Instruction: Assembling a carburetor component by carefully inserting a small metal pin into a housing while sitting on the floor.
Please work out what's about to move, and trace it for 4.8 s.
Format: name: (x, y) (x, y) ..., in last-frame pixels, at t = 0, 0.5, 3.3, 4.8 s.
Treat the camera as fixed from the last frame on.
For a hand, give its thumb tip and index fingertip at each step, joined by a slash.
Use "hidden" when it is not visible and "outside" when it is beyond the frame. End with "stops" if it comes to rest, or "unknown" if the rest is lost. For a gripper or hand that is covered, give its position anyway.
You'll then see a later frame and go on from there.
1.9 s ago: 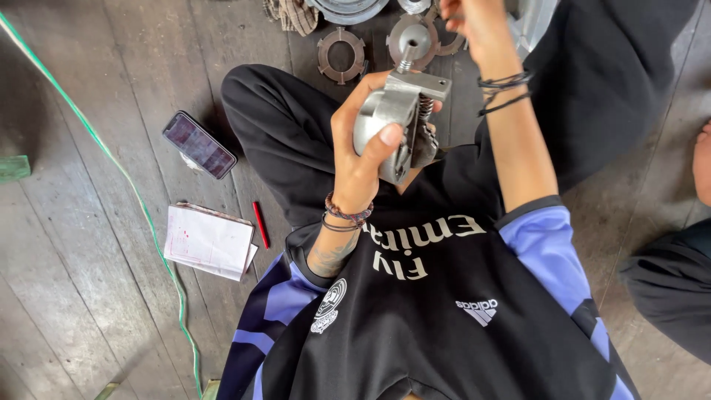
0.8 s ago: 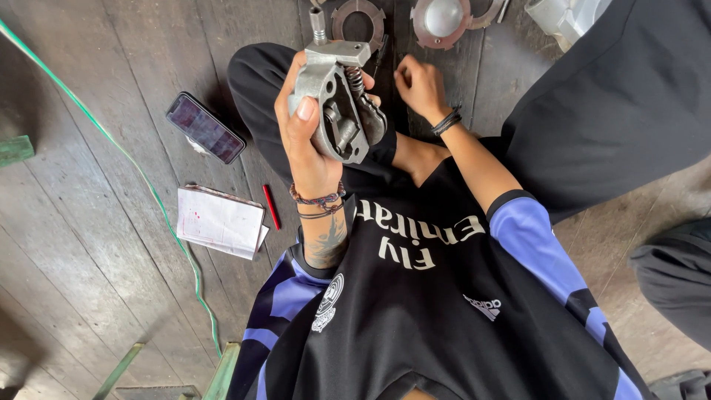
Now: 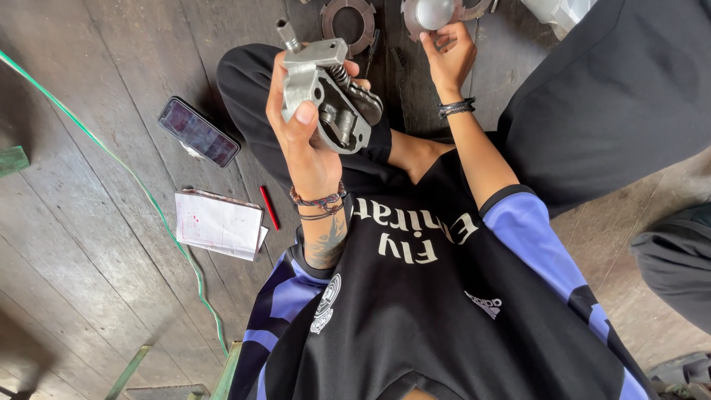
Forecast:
cast metal carburetor housing: (329, 98) (323, 103) (391, 126) (429, 216)
threaded metal pin: hidden hidden (419, 128) (479, 195)
left hand: (311, 104)/(320, 58) (304, 109)/(310, 60) (397, 90)/(393, 105) (463, 211)/(459, 196)
right hand: (424, 32)/(437, 37) (441, 29)/(442, 33) outside (506, 192)/(518, 180)

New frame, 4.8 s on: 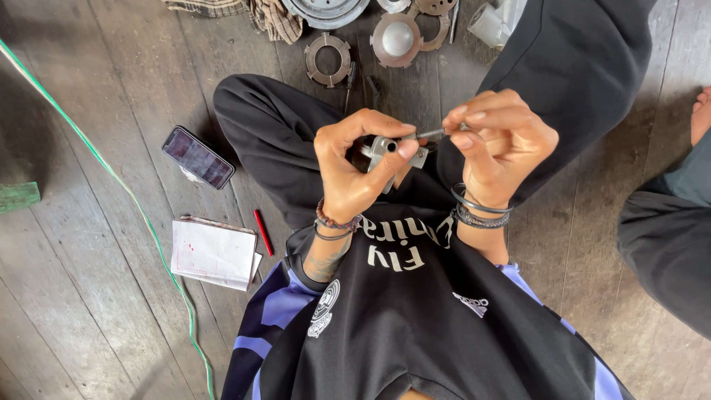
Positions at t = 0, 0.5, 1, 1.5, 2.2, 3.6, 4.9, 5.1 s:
cast metal carburetor housing: (389, 156) (406, 173) (407, 175) (403, 176) (409, 173) (407, 178) stops
threaded metal pin: (431, 133) (452, 159) (456, 164) (456, 168) (458, 162) (462, 169) stops
small metal nut: (463, 126) (488, 152) (478, 162) (474, 169) (475, 162) (479, 169) (486, 172) hidden
left hand: (417, 145)/(412, 133) (436, 164)/(433, 153) (441, 168)/(439, 157) (437, 169)/(435, 159) (442, 164)/(439, 156) (448, 172)/(441, 166) stops
right hand: (453, 127)/(464, 121) (480, 154)/(502, 153) (472, 169)/(487, 172) (464, 174)/(484, 167) (465, 167)/(473, 160) (472, 167)/(480, 162) (479, 168)/(492, 161) (473, 169)/(486, 162)

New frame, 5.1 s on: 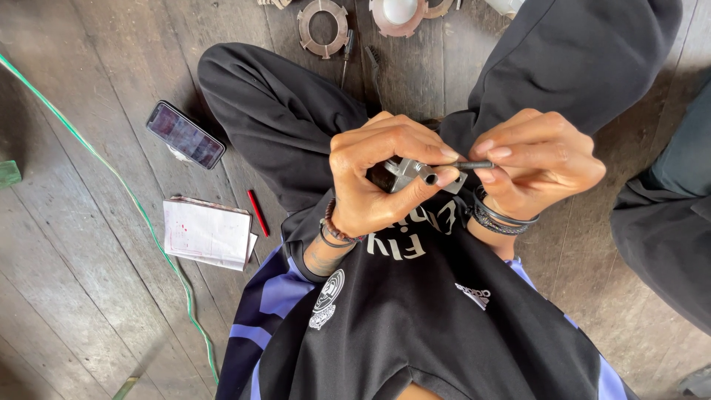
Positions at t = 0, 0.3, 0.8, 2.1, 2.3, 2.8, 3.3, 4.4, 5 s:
threaded metal pin: (473, 166) (474, 167) (476, 169) (479, 174) (480, 176) (476, 178) (482, 179) (471, 172) (476, 171)
left hand: (456, 169)/(447, 161) (457, 169)/(448, 165) (460, 173)/(450, 169) (464, 177)/(452, 174) (464, 177)/(452, 175) (458, 178)/(449, 174) (467, 181)/(457, 176) (457, 172)/(447, 171) (461, 171)/(451, 170)
right hand: (480, 159)/(495, 152) (486, 163)/(500, 155) (492, 170)/(505, 161) (494, 173)/(513, 167) (498, 177)/(511, 164) (491, 177)/(498, 163) (514, 200)/(499, 184) (484, 164)/(492, 164) (492, 172)/(491, 156)

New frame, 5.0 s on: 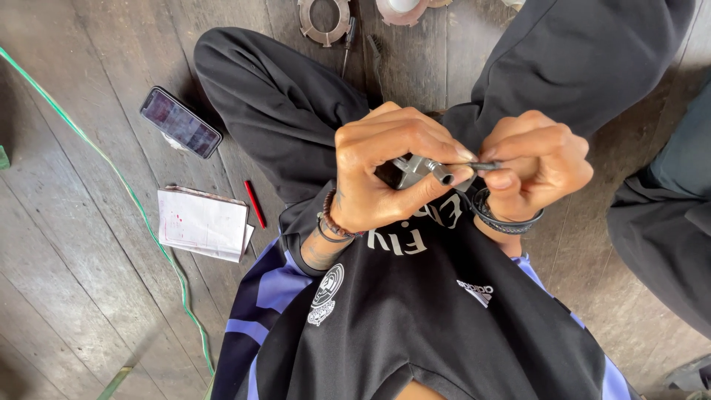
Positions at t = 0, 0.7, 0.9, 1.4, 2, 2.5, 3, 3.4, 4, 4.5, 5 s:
cast metal carburetor housing: (418, 170) (419, 171) (418, 171) (418, 173) (417, 170) (419, 168) (414, 165) (410, 163) (388, 144) (397, 131) (407, 128)
threaded metal pin: (483, 166) (485, 169) (483, 167) (483, 169) (483, 164) (481, 163) (474, 156) (468, 155) (430, 134) (438, 118) (447, 112)
small metal nut: hidden hidden (497, 168) hidden hidden (501, 166) (493, 159) (487, 158) hidden hidden hidden
left hand: (470, 166)/(459, 164) (472, 167)/(461, 166) (469, 166)/(458, 165) (472, 168)/(461, 167) (470, 167)/(463, 162) (470, 165)/(464, 156) (461, 159)/(458, 148) (458, 156)/(453, 144) (423, 132)/(418, 127) (432, 115)/(427, 112) (442, 111)/(435, 106)
right hand: (500, 167)/(497, 151) (517, 161)/(493, 167) (495, 162)/(503, 152) (507, 167)/(488, 162) (502, 164)/(504, 148) (537, 170)/(498, 155) (489, 157)/(500, 144) (481, 174)/(487, 144) (451, 128)/(444, 127) (461, 106)/(443, 125) (457, 116)/(460, 107)

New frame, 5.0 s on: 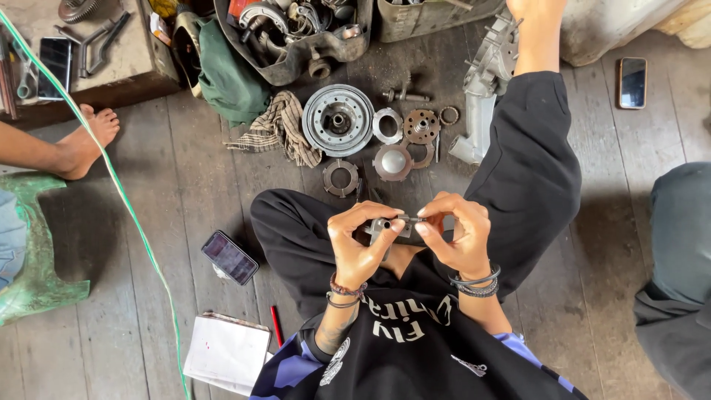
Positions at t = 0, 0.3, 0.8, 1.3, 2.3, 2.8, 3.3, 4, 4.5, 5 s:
cast metal carburetor housing: (383, 228) (384, 232) (379, 232) (391, 231) (379, 236) (390, 239) (398, 239) (376, 237) (384, 238) (394, 237)
threaded metal pin: (409, 218) (411, 222) (405, 221) (418, 220) (408, 225) (419, 228) (426, 229) (410, 225) (419, 227) (428, 229)
small metal nut: hidden hidden hidden hidden hidden hidden hidden (421, 225) (430, 228) (439, 231)
left hand: (403, 216)/(399, 214) (405, 222)/(400, 219) (399, 222)/(396, 220) (413, 221)/(409, 218) (397, 225)/(396, 222) (410, 230)/(410, 226) (418, 231)/(416, 226) (395, 228)/(395, 220) (402, 230)/(403, 224) (413, 231)/(415, 223)
right hand: (416, 220)/(419, 215) (413, 226)/(417, 214) (415, 220)/(416, 216) (429, 216)/(425, 215) (410, 233)/(414, 220) (424, 228)/(425, 222) (436, 224)/(433, 222) (416, 227)/(420, 217) (428, 228)/(434, 222) (431, 232)/(439, 221)

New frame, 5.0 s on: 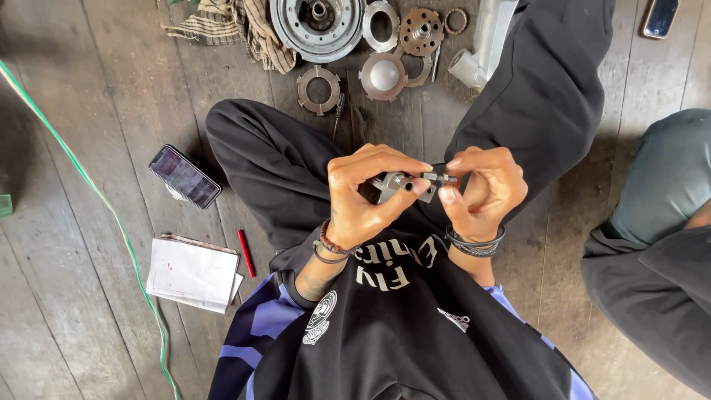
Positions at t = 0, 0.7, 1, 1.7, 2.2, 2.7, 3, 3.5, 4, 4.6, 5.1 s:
cast metal carburetor housing: (398, 186) (384, 184) (381, 185) (404, 189) (408, 190) (390, 187) (383, 189) (396, 191) (414, 193) (406, 193) (387, 192)
threaded metal pin: (437, 177) (427, 177) (427, 177) (443, 184) (445, 184) (430, 182) (425, 182) (437, 185) (449, 187) (443, 186) (426, 184)
small metal nut: (446, 178) (440, 178) (439, 179) (452, 186) (453, 187) (441, 184) (436, 184) (446, 187) (455, 189) hidden hidden
left hand: (423, 180)/(425, 171) (411, 179)/(413, 169) (410, 180)/(411, 170) (432, 186)/(434, 177) (437, 185)/(438, 178) (418, 183)/(419, 174) (411, 184)/(412, 174) (424, 186)/(426, 176) (440, 188)/(443, 180) (432, 189)/(435, 180) (414, 186)/(415, 179)
right hand: (437, 179)/(447, 166) (440, 173)/(436, 170) (429, 180)/(435, 168) (440, 185)/(448, 178) (449, 180)/(450, 177) (442, 180)/(438, 172) (439, 177)/(434, 173) (438, 186)/(442, 175) (458, 185)/(453, 181) (451, 181)/(446, 180) (440, 177)/(433, 178)

